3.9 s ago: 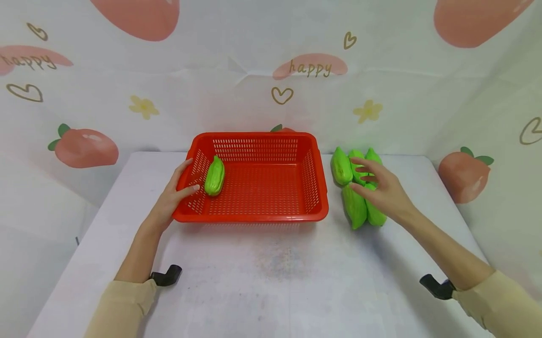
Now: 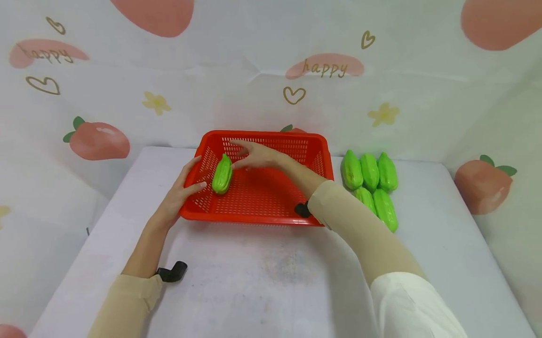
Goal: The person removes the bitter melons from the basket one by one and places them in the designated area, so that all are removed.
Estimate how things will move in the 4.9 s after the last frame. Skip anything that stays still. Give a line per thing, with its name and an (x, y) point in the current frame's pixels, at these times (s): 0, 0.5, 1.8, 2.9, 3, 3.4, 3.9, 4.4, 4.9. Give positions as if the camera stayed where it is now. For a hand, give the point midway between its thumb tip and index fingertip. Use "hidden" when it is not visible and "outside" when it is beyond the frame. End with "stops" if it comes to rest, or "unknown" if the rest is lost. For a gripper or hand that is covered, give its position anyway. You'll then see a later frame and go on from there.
green bitter melon: (222, 175) (222, 175) (225, 176) (231, 162) (233, 161) (242, 158) (259, 154) (275, 153) (289, 153)
right hand: (227, 156) (219, 166) (215, 172) (221, 157) (222, 157) (231, 154) (247, 148) (266, 149) (278, 151)

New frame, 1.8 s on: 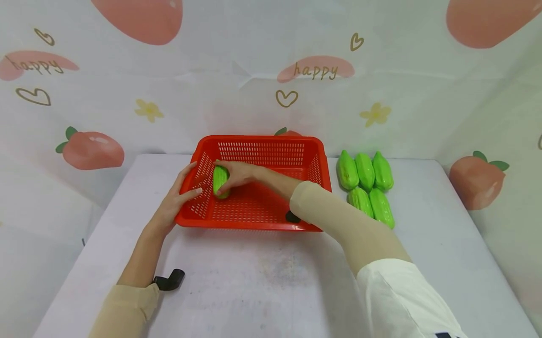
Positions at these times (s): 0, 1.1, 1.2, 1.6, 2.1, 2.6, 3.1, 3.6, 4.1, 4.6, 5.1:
green bitter melon: (220, 181) (225, 166) (227, 166) (236, 162) (252, 158) (268, 156) (282, 156) (302, 161) (321, 171) (349, 179) (370, 187)
right hand: (210, 177) (215, 162) (216, 162) (225, 159) (241, 153) (259, 153) (272, 155) (291, 159) (313, 169) (342, 175) (366, 184)

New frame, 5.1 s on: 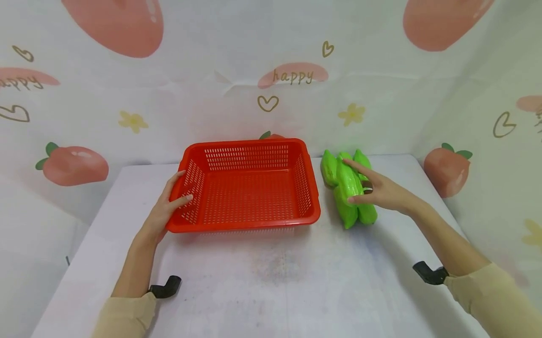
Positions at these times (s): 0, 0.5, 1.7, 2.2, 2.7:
green bitter melon: (349, 182) (366, 190) (384, 201) stops
right hand: (346, 179) (364, 185) (384, 199) stops

